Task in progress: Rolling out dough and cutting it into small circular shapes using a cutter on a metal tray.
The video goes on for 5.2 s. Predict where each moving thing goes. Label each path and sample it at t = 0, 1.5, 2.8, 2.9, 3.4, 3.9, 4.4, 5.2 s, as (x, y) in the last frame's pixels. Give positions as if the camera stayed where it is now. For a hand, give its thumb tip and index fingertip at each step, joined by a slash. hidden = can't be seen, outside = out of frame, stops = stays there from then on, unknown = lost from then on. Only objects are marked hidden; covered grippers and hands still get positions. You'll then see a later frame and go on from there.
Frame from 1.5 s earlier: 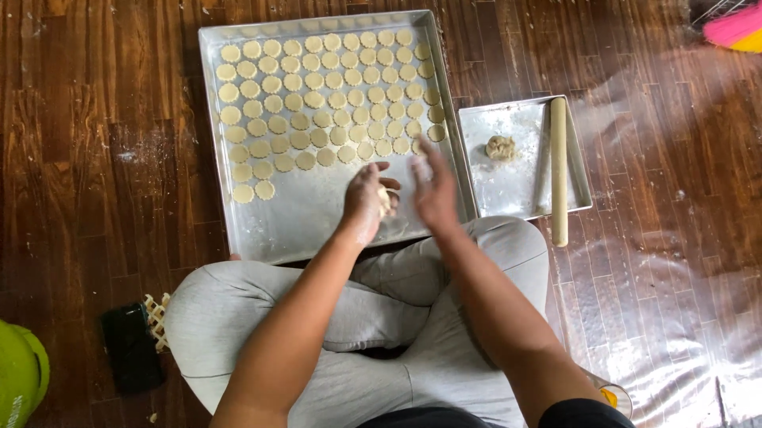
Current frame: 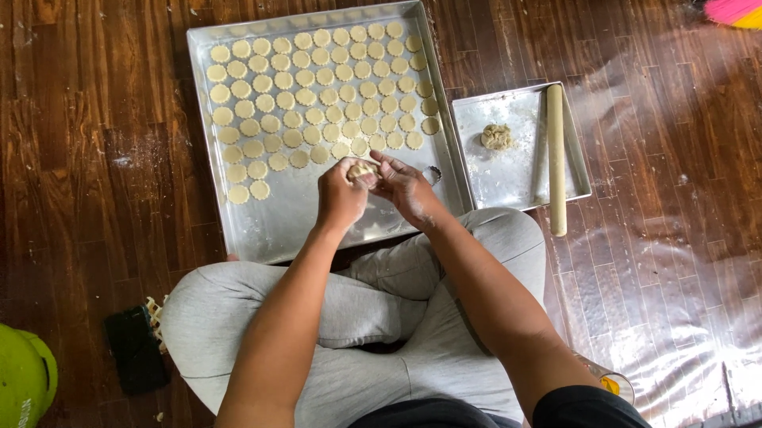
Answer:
wooden rolling pin: (556, 160) (550, 154) (377, 181) (351, 201) (345, 198) (344, 188) (343, 187) (338, 181)
small piece of pale dough: (363, 172) (349, 209) (352, 219) stops
left hand: (373, 177)/(367, 171) (346, 210)/(343, 203) (302, 153)/(296, 154) (307, 173)/(304, 180) (313, 193)/(316, 214) (315, 195)/(317, 211) (316, 191)/(317, 207) (312, 183)/(313, 199)
right hand: (377, 164)/(370, 153) (519, 145)/(533, 138) (397, 179)/(411, 185) (379, 188)/(386, 191) (363, 194)/(368, 195) (361, 191)/(363, 193) (362, 188)/(368, 195) (356, 182)/(365, 188)

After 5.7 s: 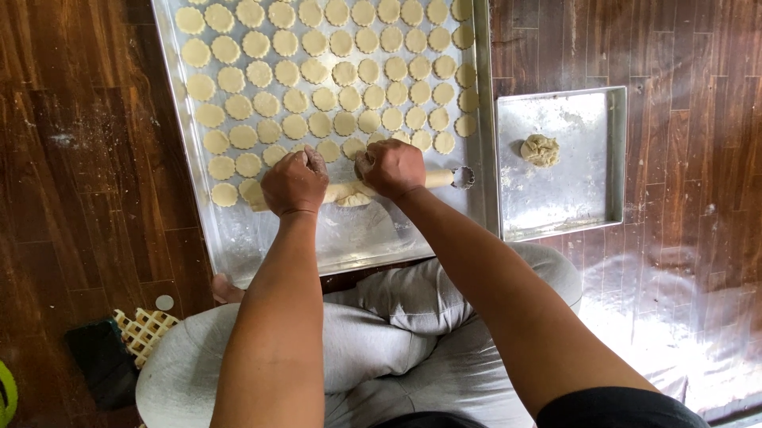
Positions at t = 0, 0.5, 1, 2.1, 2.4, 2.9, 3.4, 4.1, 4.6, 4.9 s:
wooden rolling pin: (351, 190) (350, 185) (351, 187) (355, 207) (361, 217) (358, 220) (357, 220) (353, 206) (356, 194) (352, 191)
left hand: (306, 152)/(307, 171) (303, 140)/(305, 162) (313, 144)/(312, 167) (330, 189)/(311, 177) (339, 186)/(308, 173) (340, 194)/(310, 180) (342, 195)/(311, 178) (323, 172)/(294, 142) (317, 158)/(282, 131) (313, 149)/(283, 119)
right hand: (365, 158)/(378, 168) (357, 143)/(373, 153) (359, 145)/(373, 160) (375, 186)/(382, 191) (376, 197)/(383, 177) (361, 207)/(378, 173) (363, 207)/(378, 174) (368, 158)/(378, 114) (359, 154)/(384, 111) (355, 143)/(383, 100)

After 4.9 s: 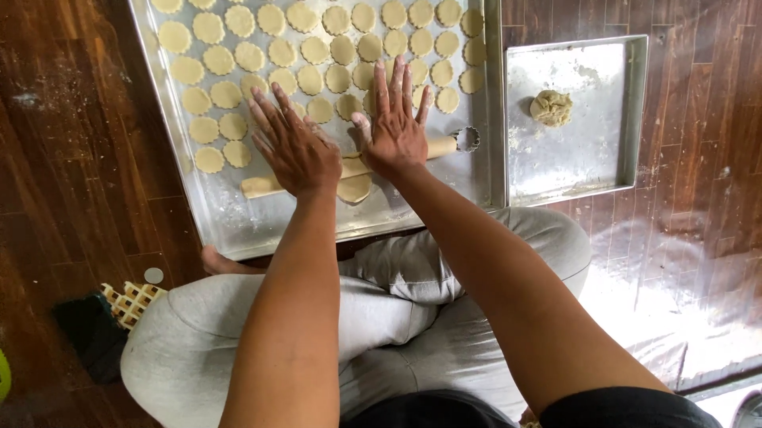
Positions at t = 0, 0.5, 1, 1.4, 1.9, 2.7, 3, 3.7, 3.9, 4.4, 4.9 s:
wooden rolling pin: (350, 166) (348, 156) (346, 150) (345, 149) (350, 168) (354, 185) (354, 193) (351, 185) (347, 180) (343, 162) (343, 160)
left hand: (306, 121)/(272, 87) (294, 107)/(272, 65) (293, 90)/(273, 45) (299, 86)/(280, 43) (323, 127)/(290, 95) (323, 153)/(292, 135) (327, 177)/(302, 153) (322, 167)/(294, 123) (318, 155)/(295, 106) (306, 120)/(298, 75) (302, 109)/(294, 62)
right hand: (352, 114)/(382, 65) (352, 92)/(382, 46) (352, 75)/(379, 31) (351, 74)/(374, 30) (359, 119)/(392, 73) (369, 166)/(383, 128) (372, 187)/(384, 149) (361, 158)/(372, 110) (356, 146)/(365, 97) (349, 110)/(367, 63) (356, 95)/(375, 50)

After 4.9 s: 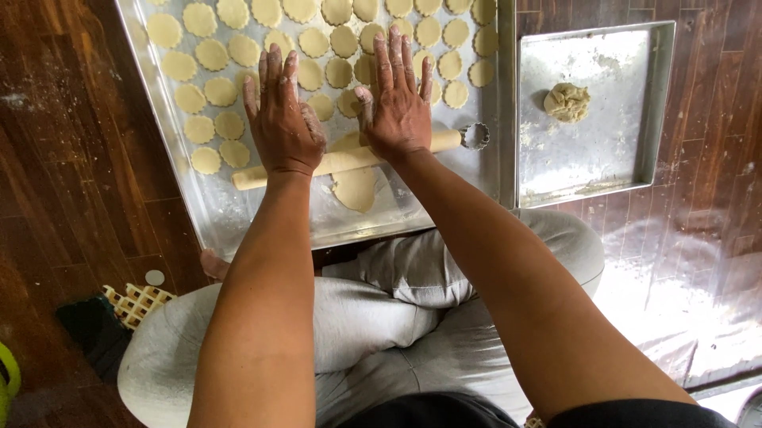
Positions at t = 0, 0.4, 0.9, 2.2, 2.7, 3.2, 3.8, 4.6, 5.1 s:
wooden rolling pin: (346, 159) (346, 158) (351, 152) (354, 145) (359, 159) (362, 179) (360, 175) (352, 183) (358, 193)
left hand: (302, 104)/(292, 52) (302, 122)/(287, 83) (302, 112)/(274, 62) (312, 112)/(264, 67) (323, 143)/(266, 110) (339, 173)/(291, 146) (331, 161)/(279, 134) (329, 173)/(281, 144) (325, 189)/(281, 153)
right hand: (360, 88)/(382, 37) (363, 82)/(392, 33) (365, 115)/(399, 63) (377, 107)/(399, 55) (380, 130)/(397, 79) (384, 169)/(396, 124) (378, 153)/(392, 103) (377, 197)/(390, 147) (397, 215)/(398, 177)

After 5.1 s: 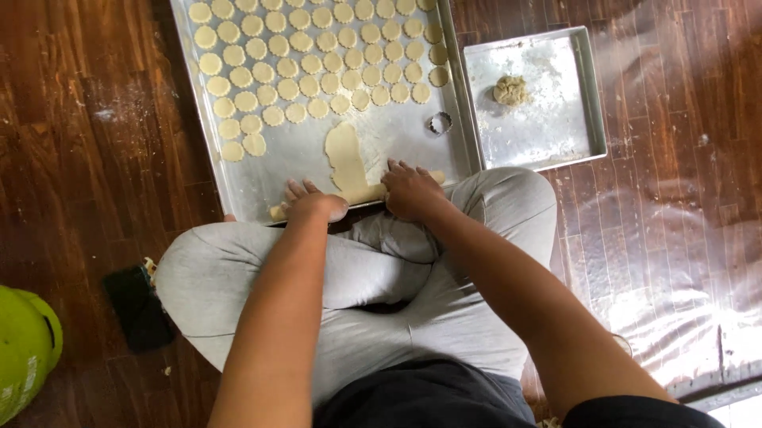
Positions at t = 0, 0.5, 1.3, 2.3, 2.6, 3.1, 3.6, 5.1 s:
wooden rolling pin: (358, 195) (356, 196) (363, 199) (370, 172) (366, 172) (366, 165) (364, 152) (365, 163)
small piece of pale dough: (345, 158) (353, 158) (390, 144) (361, 157) stops
left hand: (336, 200)/(304, 179) (345, 152)/(343, 123) (380, 127)/(382, 119) (316, 152)/(315, 158) (321, 152)/(315, 155) (324, 150)/(320, 142) (319, 126)/(317, 115) (324, 149)/(324, 142)
right hand: (385, 195)/(384, 174) (386, 190)/(383, 182) (385, 199)/(382, 188) (391, 178)/(387, 162) (381, 163)/(389, 134) (372, 143)/(382, 104) (367, 114)/(381, 80) (371, 132)/(383, 97)

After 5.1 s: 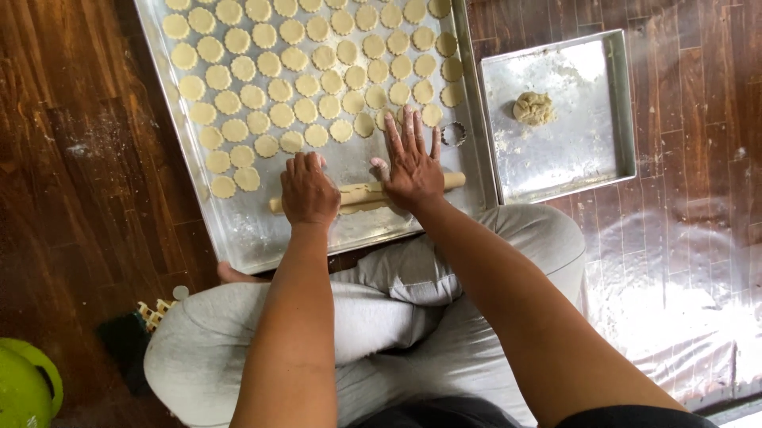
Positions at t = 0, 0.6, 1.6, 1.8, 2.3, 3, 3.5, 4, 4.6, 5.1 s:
wooden rolling pin: (367, 193) (362, 166) (364, 190) (366, 190) (366, 198) (365, 191) (368, 197) (370, 225) (362, 241) (362, 241)
small piece of pale dough: (361, 200) (361, 200) (364, 197) (364, 196) (366, 193) (363, 179) (369, 175) (369, 185) (367, 188) (370, 197)
left hand: (319, 174)/(320, 166) (313, 135)/(314, 119) (367, 168)/(354, 161) (367, 171)/(356, 166) (356, 174)/(353, 176) (362, 168)/(363, 169) (359, 162)/(362, 166) (361, 164)/(361, 162) (348, 170)/(342, 160) (342, 186)/(334, 168)
right hand: (374, 158)/(388, 114) (371, 108)/(391, 70) (377, 142)/(399, 100) (377, 148)/(400, 105) (376, 157)/(403, 112) (378, 191)/(373, 191) (376, 196)/(376, 201) (374, 216)/(377, 219) (445, 146)/(458, 117) (445, 152)/(457, 131)

